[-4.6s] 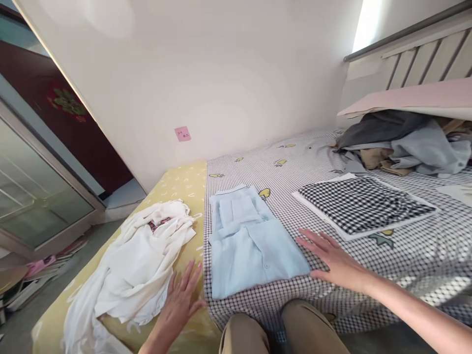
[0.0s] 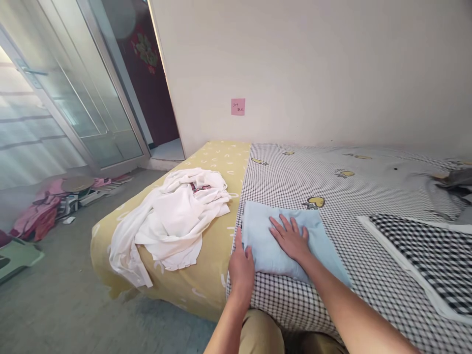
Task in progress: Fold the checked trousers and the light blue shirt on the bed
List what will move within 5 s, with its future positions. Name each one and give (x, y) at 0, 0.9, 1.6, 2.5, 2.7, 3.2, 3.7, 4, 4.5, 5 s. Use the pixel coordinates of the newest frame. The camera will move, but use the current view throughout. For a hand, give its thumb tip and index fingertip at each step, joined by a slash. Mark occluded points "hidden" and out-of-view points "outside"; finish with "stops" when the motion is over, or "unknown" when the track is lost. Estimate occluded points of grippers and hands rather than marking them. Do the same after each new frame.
light blue shirt: (289, 244) (286, 246) (279, 238) (289, 235) stops
left hand: (246, 248)/(236, 229) (264, 231)/(262, 220) (263, 230)/(259, 218) (267, 226)/(260, 215) (267, 226)/(260, 215) (267, 226)/(260, 216) (266, 226)/(260, 215) (265, 227)/(260, 216) stops

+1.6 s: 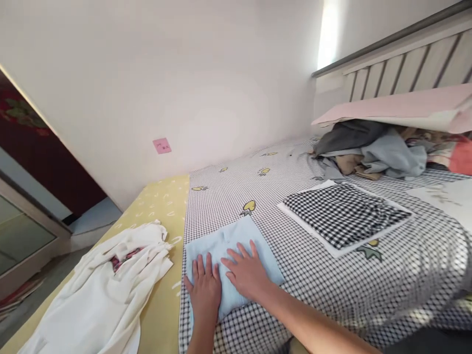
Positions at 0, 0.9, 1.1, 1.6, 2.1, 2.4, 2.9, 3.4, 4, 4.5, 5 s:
right hand: (224, 272)/(219, 259) (293, 276)/(278, 268) (287, 282)/(276, 275) (280, 283)/(276, 272) (272, 273)/(283, 282) (272, 268)/(284, 280) (273, 267)/(287, 280) (262, 244)/(257, 229) (238, 243)/(238, 231) (229, 240)/(228, 226) (228, 251)/(229, 238)

